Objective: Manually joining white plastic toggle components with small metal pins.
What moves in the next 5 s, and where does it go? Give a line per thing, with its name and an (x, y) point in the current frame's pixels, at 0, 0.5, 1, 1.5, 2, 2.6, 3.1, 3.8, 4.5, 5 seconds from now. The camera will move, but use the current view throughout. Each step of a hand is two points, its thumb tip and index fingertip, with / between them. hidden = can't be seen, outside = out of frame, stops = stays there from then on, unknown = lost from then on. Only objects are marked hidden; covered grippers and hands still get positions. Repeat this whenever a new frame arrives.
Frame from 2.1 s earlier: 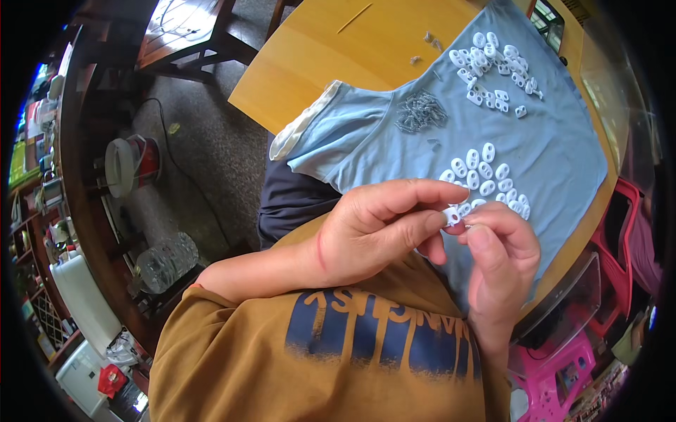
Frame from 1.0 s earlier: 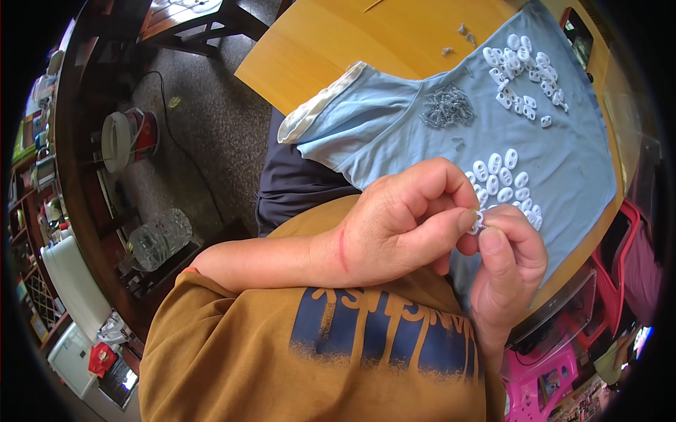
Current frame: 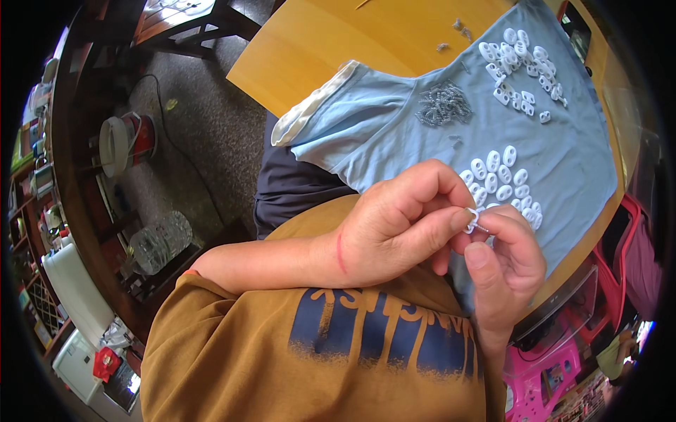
white toggle plunger insert: (472, 220) (462, 214) (428, 193) (435, 196) (486, 208) (486, 211) (487, 214) (486, 217) (488, 225) (492, 231)
small metal spring pin: (484, 229) (474, 222) (441, 198) (448, 203) (501, 216) hidden hidden hidden hidden hidden
white oval toggle housing: (478, 168) (478, 168) (478, 168) (477, 171) (520, 216) (506, 227) (502, 221) (497, 214) (496, 232) (500, 239)
left hand: (461, 217)/(461, 209) (451, 210)/(453, 205) (420, 189)/(422, 187) (425, 192)/(427, 187) (475, 199)/(491, 181) unknown
right hand: (470, 240)/(480, 218) (466, 225)/(473, 210) (517, 175)/(523, 157) (485, 181)/(493, 167) (541, 221)/(522, 190) (520, 234)/(510, 205) (502, 229)/(509, 201) (479, 238)/(501, 194) (490, 240)/(499, 204) (487, 253)/(505, 210)

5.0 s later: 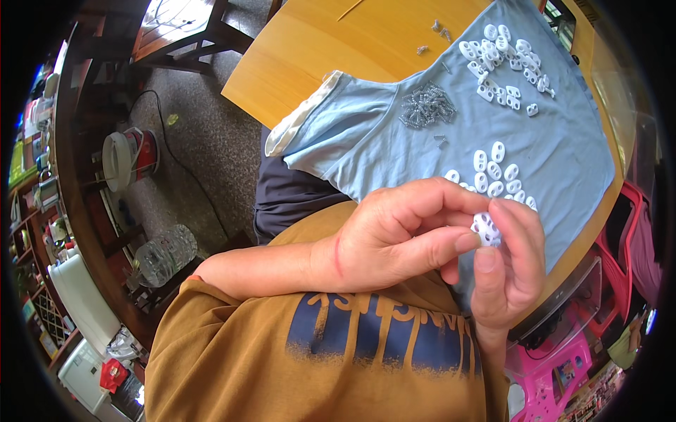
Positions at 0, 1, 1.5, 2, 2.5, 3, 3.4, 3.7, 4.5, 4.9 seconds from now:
left hand: (460, 242)/(484, 208) (453, 247)/(477, 218) (460, 225)/(477, 199) unknown
right hand: (478, 248)/(493, 203) (482, 247)/(487, 214) (469, 241)/(491, 197) (478, 224)/(489, 205) (484, 223)/(496, 203) (488, 225)/(498, 201) (493, 226)/(505, 201) (498, 224)/(498, 207) (539, 221)/(539, 214) (552, 221)/(546, 216)

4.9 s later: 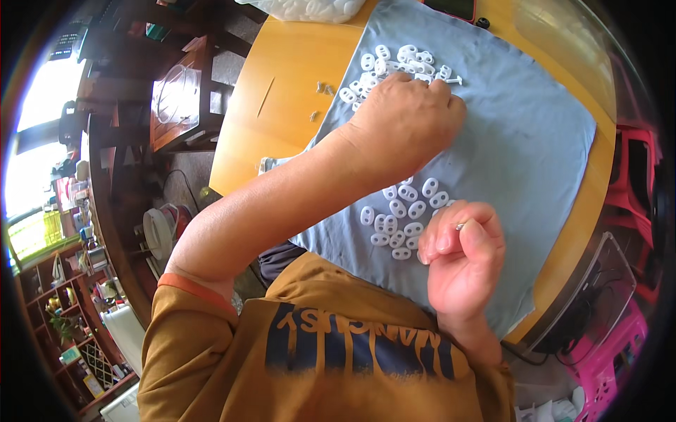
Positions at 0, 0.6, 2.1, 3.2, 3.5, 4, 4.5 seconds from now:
white toggle plunger insert: hidden (407, 224) hidden (388, 228) (385, 230) (353, 225) (328, 221)
small metal spring pin: (461, 226) (433, 228) (410, 228) (404, 231) (389, 230) (364, 228) (338, 222)
left hand: (426, 127)/(434, 116) (401, 221)/(410, 211) (392, 237)/(402, 221) (378, 227)/(391, 207) (376, 237)/(385, 218) (345, 226)/(361, 208) (321, 221)/(335, 207)
right hand: (468, 226)/(458, 223) (442, 228)/(436, 224) (411, 236)/(411, 233) (405, 236)/(408, 224) (396, 240)/(398, 230) (405, 223)/(407, 199) (418, 177)/(417, 159)

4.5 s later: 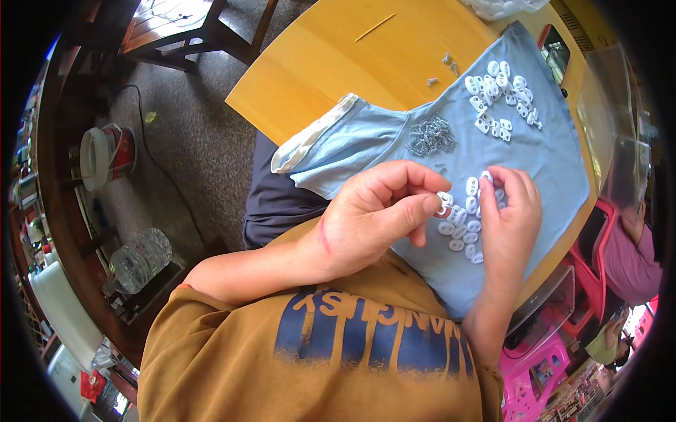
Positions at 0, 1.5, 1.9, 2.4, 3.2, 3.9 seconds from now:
white toggle plunger insert: (444, 204) (485, 230) (482, 227) (486, 233) (488, 248) (485, 258)
small metal spring pin: (451, 208) (493, 237) hidden hidden hidden hidden
white oval toggle housing: (487, 177) (504, 239) (493, 234) (498, 233) (498, 243) (492, 262)
left hand: (434, 201)/(442, 188) (481, 231)/(489, 216) (476, 230)/(484, 212) (477, 241)/(489, 211) (472, 259)/(493, 223) (469, 267)/(485, 248)
right hand: (490, 182)/(496, 168) (512, 250)/(513, 220) (484, 244)/(505, 224) (493, 245)/(503, 221) (484, 263)/(503, 222) (487, 273)/(491, 236)

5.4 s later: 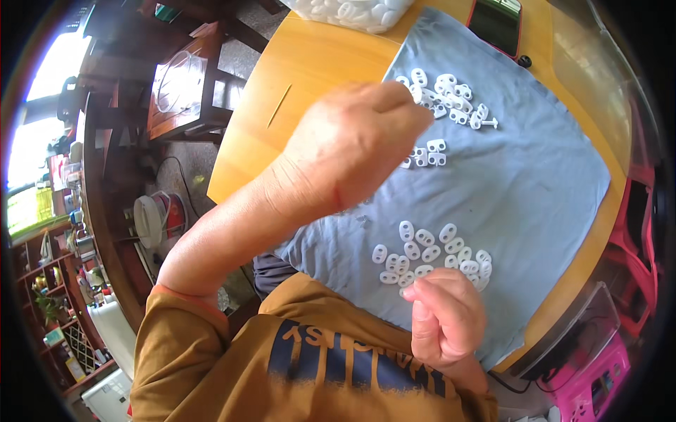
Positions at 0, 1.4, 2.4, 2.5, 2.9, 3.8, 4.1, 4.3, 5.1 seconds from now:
left hand: (406, 130)/(420, 118) (404, 109)/(397, 104) (330, 121)/(332, 79) (348, 160)/(353, 94) (342, 197)/(353, 120) (357, 187)/(349, 94) (351, 183)/(341, 89) (355, 149)/(346, 67) (324, 95)/(354, 74)
right hand: (419, 297)/(418, 280) (415, 292)/(415, 272) (427, 280)/(424, 260) (428, 280)/(426, 259) (428, 278)/(426, 254) (424, 281)/(421, 260) (419, 282)/(414, 262) unknown

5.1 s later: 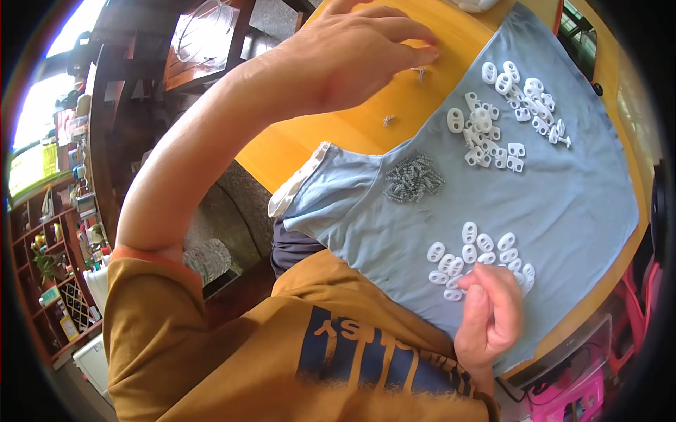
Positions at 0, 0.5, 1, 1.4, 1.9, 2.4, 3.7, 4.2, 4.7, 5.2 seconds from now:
short coiled metal spring: hidden (383, 72) (383, 72) (383, 72) (387, 74) (380, 59) (399, 63) (399, 63) (399, 63) hidden
left hand: (403, 60)/(438, 47) (426, 45)/(422, 40) (433, 45)/(430, 40) (369, 75)/(378, 60) (347, 95)/(377, 76) (353, 78)/(365, 63) (373, 129)/(381, 117) (392, 61)/(398, 57) (405, 46)/(396, 38) (389, 50)/(396, 40)
right hand: (471, 288)/(476, 266) (474, 286)/(479, 264) (472, 288)/(476, 264) (479, 292)/(482, 272) (491, 298)/(493, 270) (490, 297)/(492, 269) (479, 291)/(484, 266) stops

